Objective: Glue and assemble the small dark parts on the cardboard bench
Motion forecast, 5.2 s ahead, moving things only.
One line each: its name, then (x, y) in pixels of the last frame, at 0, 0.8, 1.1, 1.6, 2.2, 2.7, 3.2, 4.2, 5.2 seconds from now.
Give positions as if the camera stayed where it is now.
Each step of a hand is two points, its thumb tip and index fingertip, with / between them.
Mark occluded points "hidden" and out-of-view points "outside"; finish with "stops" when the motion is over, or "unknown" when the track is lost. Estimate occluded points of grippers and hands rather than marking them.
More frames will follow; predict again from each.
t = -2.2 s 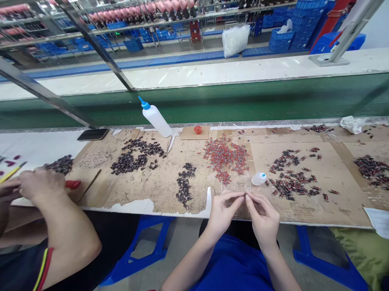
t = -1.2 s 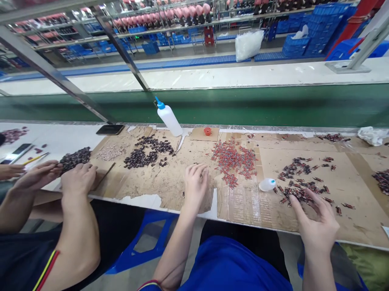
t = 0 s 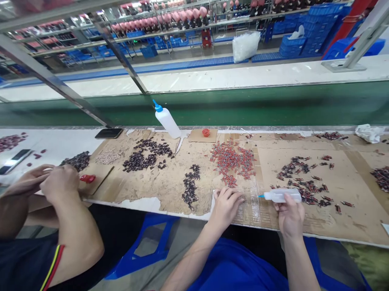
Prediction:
small glue bottle with blue nozzle: (282, 196) (267, 199) (267, 199) (270, 198) (269, 189) stops
left hand: (241, 200)/(243, 197) (240, 202)/(242, 200) (240, 202)/(242, 201) (239, 202)/(242, 201) (226, 188)/(230, 189) (237, 194)/(242, 196) (239, 202)/(243, 201) (247, 204)/(248, 204) (247, 205)/(247, 203)
right hand: (285, 191)/(280, 193) (261, 195)/(261, 199) (263, 196)/(261, 199) (268, 195)/(267, 198) (259, 190)/(278, 189) (253, 206)/(258, 199) (251, 204)/(249, 201) (251, 205)/(249, 206) (251, 206)/(248, 206)

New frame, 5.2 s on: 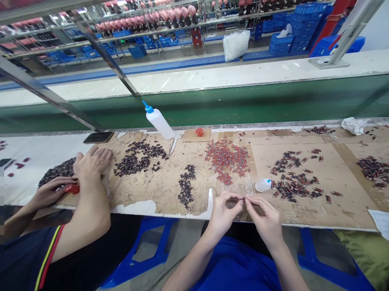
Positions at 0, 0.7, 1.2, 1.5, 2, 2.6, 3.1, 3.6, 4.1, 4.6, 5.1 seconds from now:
small glue bottle with blue nozzle: (263, 185) (263, 185) (273, 186) (275, 189) (265, 192) (260, 191) (261, 191) (268, 181) (256, 175) stops
left hand: (242, 201)/(243, 199) (195, 176)/(196, 176) (193, 176)/(195, 178) (215, 183)/(218, 183) (236, 196)/(239, 193) (237, 195)/(239, 194) (237, 195)/(239, 195) (227, 188)/(228, 186) (220, 182)/(224, 183) (238, 195)/(240, 191) (237, 193)/(241, 195)
right hand: (247, 202)/(243, 202) (265, 190)/(276, 178) (261, 190)/(273, 189) (270, 189)/(275, 186) (261, 188)/(263, 193) (257, 186)/(259, 192) (258, 186)/(259, 191) (261, 185)/(277, 186) (254, 183)/(273, 175) (246, 193)/(243, 193) (246, 195)/(243, 193)

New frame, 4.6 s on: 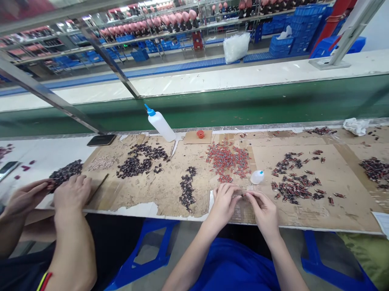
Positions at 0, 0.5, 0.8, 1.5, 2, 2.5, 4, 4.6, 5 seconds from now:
small glue bottle with blue nozzle: (257, 177) (257, 177) (257, 177) (257, 177) (257, 177) (257, 177) (230, 175) (272, 189) (267, 191)
small dark part: (241, 196) (245, 195) (245, 197) (247, 199) (249, 198) (249, 199) hidden hidden hidden
left hand: (239, 197)/(242, 193) (238, 195)/(243, 196) (240, 196)/(245, 198) (242, 197)/(247, 200) (244, 200)/(248, 200) (246, 202)/(245, 197) (218, 189)/(222, 188) (240, 197)/(242, 193) (239, 198)/(241, 191)
right hand: (247, 195)/(245, 195) (248, 197)/(245, 195) (246, 199)/(244, 199) (248, 201)/(247, 202) (249, 202)/(248, 202) (251, 203)/(250, 198) (224, 180)/(232, 172) (272, 186)/(271, 186) (263, 187)/(264, 192)

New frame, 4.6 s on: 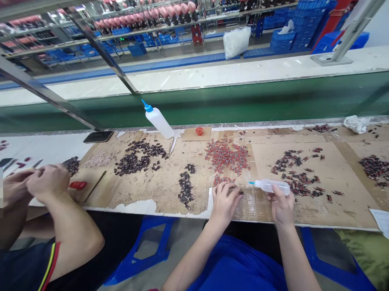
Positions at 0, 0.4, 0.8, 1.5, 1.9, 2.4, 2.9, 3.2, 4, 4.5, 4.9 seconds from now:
small glue bottle with blue nozzle: (272, 187) (266, 188) (264, 189) (264, 189) (264, 189) (260, 175) (251, 175) stops
small red part: hidden hidden hidden hidden hidden hidden hidden hidden (258, 202) (249, 194) (248, 197)
left hand: (239, 195)/(241, 191) (238, 195)/(240, 189) (238, 195)/(241, 193) (238, 195)/(240, 194) (237, 194)/(240, 194) (224, 185)/(227, 184) (227, 184)/(230, 186) (241, 198)/(243, 205) (236, 197)/(238, 193) (241, 195)/(245, 193) (244, 199)/(248, 197)
right hand: (272, 184)/(270, 184) (263, 185)/(263, 189) (260, 185)/(260, 190) (261, 185)/(260, 190) (262, 185)/(261, 189) (252, 179)/(268, 173) (248, 186)/(268, 172) (248, 200)/(242, 200) (261, 204)/(257, 199) (251, 197)/(249, 196) (250, 199)/(249, 198)

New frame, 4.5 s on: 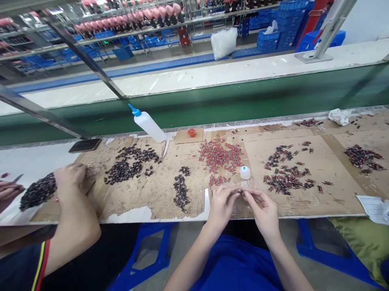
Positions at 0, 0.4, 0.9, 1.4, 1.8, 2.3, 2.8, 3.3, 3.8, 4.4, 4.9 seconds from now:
small glue bottle with blue nozzle: (245, 172) (245, 172) (245, 172) (245, 172) (245, 172) (245, 172) (249, 173) (266, 183) (255, 191) stops
left hand: (237, 193)/(240, 190) (239, 196)/(243, 194) (240, 198)/(244, 196) (242, 198)/(245, 195) (242, 197)/(245, 197) (187, 170)/(191, 168) (192, 175)/(198, 175) (233, 194)/(236, 194) (228, 194)/(233, 192) stops
right hand: (246, 194)/(244, 193) (245, 196)/(244, 195) (244, 198)/(242, 199) (246, 198)/(245, 195) (245, 198)/(244, 198) (252, 183)/(260, 169) (244, 178)/(250, 172) (265, 186)/(266, 184) (252, 189)/(254, 193) stops

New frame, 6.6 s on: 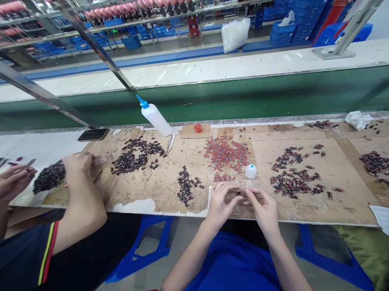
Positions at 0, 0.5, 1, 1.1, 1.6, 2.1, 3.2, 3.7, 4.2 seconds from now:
small glue bottle with blue nozzle: (251, 171) (251, 171) (251, 171) (251, 171) (251, 171) (251, 171) (251, 171) (262, 180) (259, 187)
left hand: (240, 195)/(240, 190) (234, 192)/(238, 192) (237, 192)/(242, 190) (239, 193)/(244, 191) (240, 196)/(242, 194) (240, 196)/(242, 194) (200, 186)/(209, 185) (233, 194)/(236, 194) (231, 195)/(232, 188)
right hand: (246, 191)/(244, 192) (247, 194)/(243, 188) (246, 195)/(245, 187) (246, 194)/(245, 187) (244, 197)/(243, 190) (244, 196)/(242, 193) (251, 178)/(259, 167) (256, 186)/(263, 183) (255, 187)/(256, 184)

